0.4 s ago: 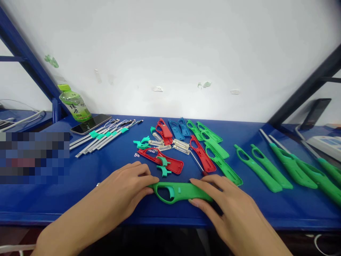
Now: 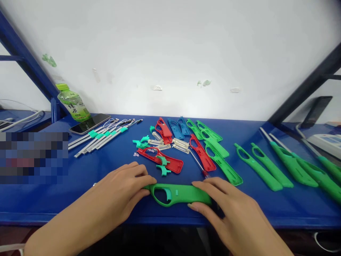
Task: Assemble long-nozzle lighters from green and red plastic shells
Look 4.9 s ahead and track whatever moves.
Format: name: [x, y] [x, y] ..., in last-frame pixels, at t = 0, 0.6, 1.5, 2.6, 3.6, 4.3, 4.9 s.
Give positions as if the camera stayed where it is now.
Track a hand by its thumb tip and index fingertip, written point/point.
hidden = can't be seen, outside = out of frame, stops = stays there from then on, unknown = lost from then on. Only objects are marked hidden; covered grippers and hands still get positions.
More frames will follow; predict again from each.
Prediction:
green long-nozzle lighter: [177, 194] [176, 195] [175, 195] [168, 167] [162, 172] [172, 169] [170, 163]
left hand: [144, 186]/[156, 192] [144, 186]/[158, 191] [140, 186]/[150, 192] [138, 166]/[146, 166] [138, 167]/[144, 177] [143, 167]/[155, 165] [147, 164]/[151, 160]
right hand: [195, 194]/[190, 186] [195, 194]/[189, 186] [195, 202]/[193, 189] [182, 170]/[181, 167] [167, 181]/[172, 179] [183, 165]/[189, 180] [180, 171]/[175, 162]

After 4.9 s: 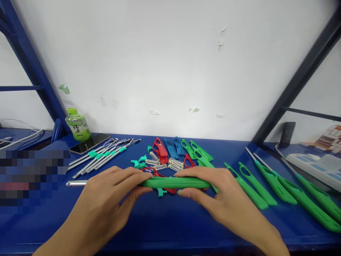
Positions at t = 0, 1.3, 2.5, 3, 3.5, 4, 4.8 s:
green long-nozzle lighter: [168, 183] [183, 186] [183, 196] [177, 207] [177, 221] [174, 217] [172, 219]
small screwdriver with red and purple handle: [199, 193] [199, 193] [199, 193] [199, 193] [199, 193] [200, 192] [205, 187]
left hand: [148, 183]/[152, 179] [146, 182]/[153, 182] [161, 197]/[174, 186] [153, 201]/[177, 201] [152, 220]/[164, 228] [147, 216]/[164, 225] [131, 171]/[131, 176]
right hand: [176, 189]/[171, 182] [191, 193]/[184, 193] [182, 204]/[179, 204] [193, 180]/[189, 188] [208, 184]/[210, 192] [206, 194]/[206, 197] [207, 191]/[210, 196]

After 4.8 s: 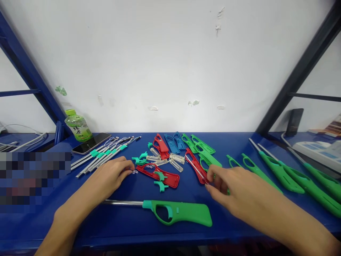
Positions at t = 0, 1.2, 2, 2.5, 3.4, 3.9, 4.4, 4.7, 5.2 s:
small screwdriver with red and purple handle: [206, 181] [193, 190] [201, 181] [196, 176] [181, 191] [194, 181] [189, 189] [188, 188] [209, 188]
left hand: [131, 169]/[133, 173] [136, 158]/[130, 174] [167, 212]/[168, 219] [166, 217]/[172, 223] [157, 222]/[162, 227] [160, 175]/[156, 181] [164, 177]/[161, 186] [164, 178]/[161, 187] [167, 182]/[166, 192]
right hand: [208, 184]/[212, 189] [198, 196]/[201, 201] [202, 186]/[201, 189] [194, 198]/[196, 198] [191, 222]/[194, 209] [193, 185]/[187, 195] [186, 191]/[181, 208] [186, 189]/[178, 205] [190, 188]/[202, 183]

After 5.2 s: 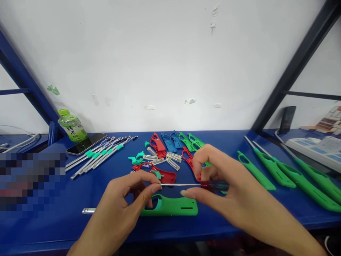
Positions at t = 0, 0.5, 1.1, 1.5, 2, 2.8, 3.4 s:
green long-nozzle lighter: [166, 207] [166, 207] [166, 207] [159, 207] [156, 205] stops
small screwdriver with red and purple handle: [204, 185] [204, 167] [205, 174] [208, 177] [205, 179] [202, 186] [202, 186]
right hand: [186, 186]/[197, 181] [204, 162]/[209, 166] [202, 172]/[196, 161] [205, 173]/[196, 173] [199, 175]/[189, 176] [197, 173]/[188, 181] [200, 178]/[185, 178]

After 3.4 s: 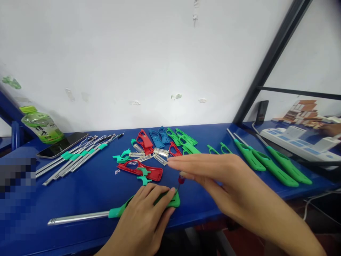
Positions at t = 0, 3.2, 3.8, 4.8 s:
green long-nozzle lighter: [140, 203] hidden [122, 209] [126, 208]
small screwdriver with red and purple handle: [182, 179] [165, 181] [169, 185] [179, 178]
right hand: [180, 172]/[165, 173] [158, 189]/[149, 173] [163, 176]/[157, 183] [181, 187]/[178, 186]

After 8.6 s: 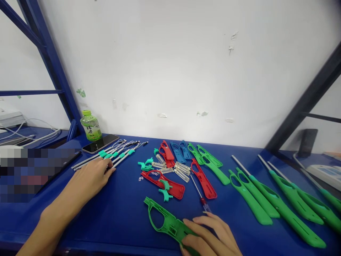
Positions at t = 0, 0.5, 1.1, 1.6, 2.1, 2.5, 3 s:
green plastic shell half: hidden hidden [174, 224] [183, 220] stops
metal nozzle tube with teal collar and wires: [128, 154] [137, 163] [153, 177] [151, 204] [146, 211] [146, 204] [146, 197]

